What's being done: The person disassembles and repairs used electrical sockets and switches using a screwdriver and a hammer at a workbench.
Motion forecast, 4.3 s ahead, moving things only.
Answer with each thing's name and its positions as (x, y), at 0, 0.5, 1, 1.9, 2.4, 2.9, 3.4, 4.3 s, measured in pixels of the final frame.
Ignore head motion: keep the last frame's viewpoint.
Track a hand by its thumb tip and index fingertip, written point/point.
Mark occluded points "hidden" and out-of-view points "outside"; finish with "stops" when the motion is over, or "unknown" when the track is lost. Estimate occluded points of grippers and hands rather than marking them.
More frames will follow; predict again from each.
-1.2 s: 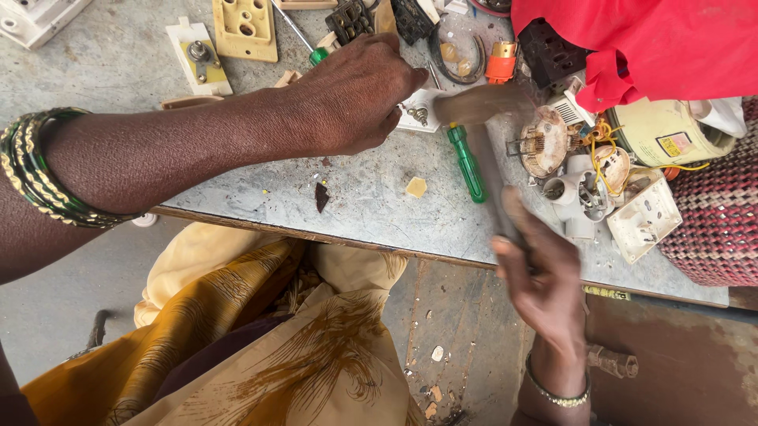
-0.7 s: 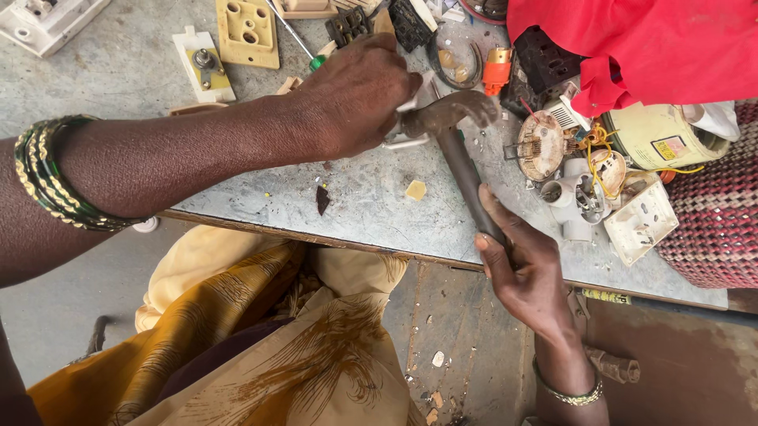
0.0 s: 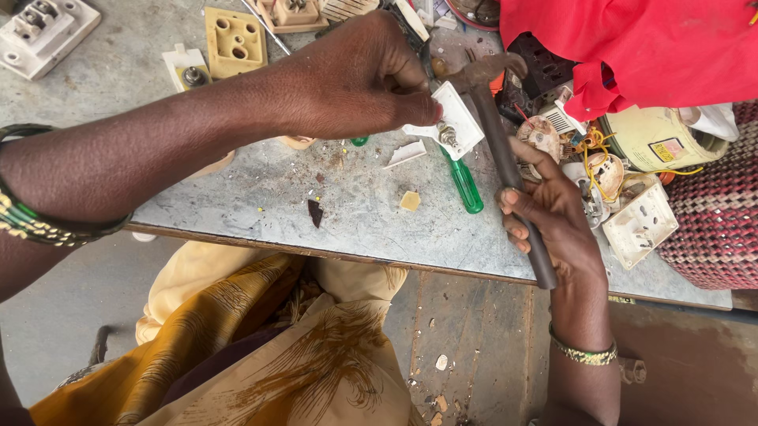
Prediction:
claw hammer with dark handle: (500, 151) (503, 171) (476, 97) stops
white switch plate with metal knob: (450, 123) (484, 110) (494, 127) (463, 150) (435, 156) (413, 99) (386, 32) (390, 66)
green screwdriver with yellow collar: (455, 163) (455, 163) (455, 163) (455, 163) (455, 163) (455, 163) (495, 129) (436, 142)
left hand: (434, 115)/(404, 127) (455, 126)/(427, 128) (465, 135)/(432, 154) (454, 155)/(416, 178) (472, 93)/(475, 116) unknown
right hand: (502, 196)/(507, 142) (497, 156)/(509, 134) (502, 142)/(526, 87) (475, 170)/(491, 118) (432, 165)/(446, 127) (479, 104)/(483, 93) (502, 154)/(508, 114) (472, 169)/(454, 135)

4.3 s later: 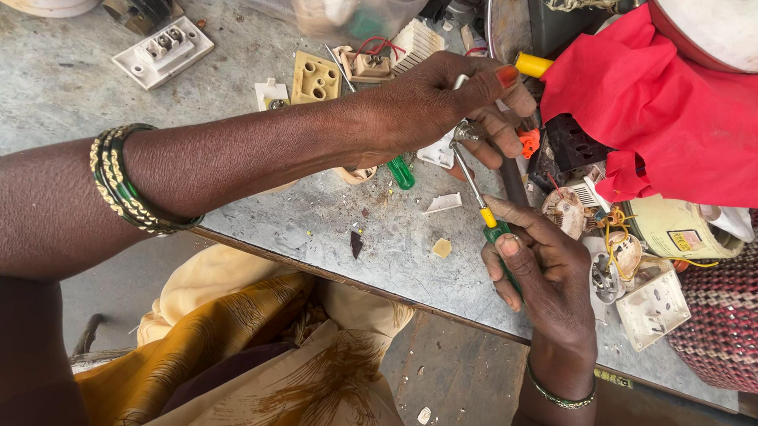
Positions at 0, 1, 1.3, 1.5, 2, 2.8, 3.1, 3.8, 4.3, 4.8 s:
white switch plate with metal knob: (445, 140) (431, 147) (432, 144) hidden hidden hidden hidden hidden hidden hidden
green screwdriver with yellow collar: (490, 222) (475, 220) (471, 216) (467, 212) (472, 210) (497, 197) (522, 196) (510, 195) (525, 189) (513, 178)
left hand: (516, 65)/(526, 113) (511, 61)/(511, 145) (509, 66)/(508, 142) (500, 74)/(512, 144) (477, 72)/(489, 147) (492, 61)/(487, 130) (487, 32)/(487, 116) (480, 31)/(480, 114) (483, 48)/(476, 120) (480, 40)/(475, 115)
right hand: (505, 239)/(490, 204) (510, 228)/(471, 206) (505, 224)/(469, 203) (499, 221)/(467, 199) (483, 230)/(474, 195) (497, 207)/(487, 187) (500, 210)/(518, 183) (495, 210)/(512, 178) (503, 202)/(520, 186) (502, 198)/(514, 168)

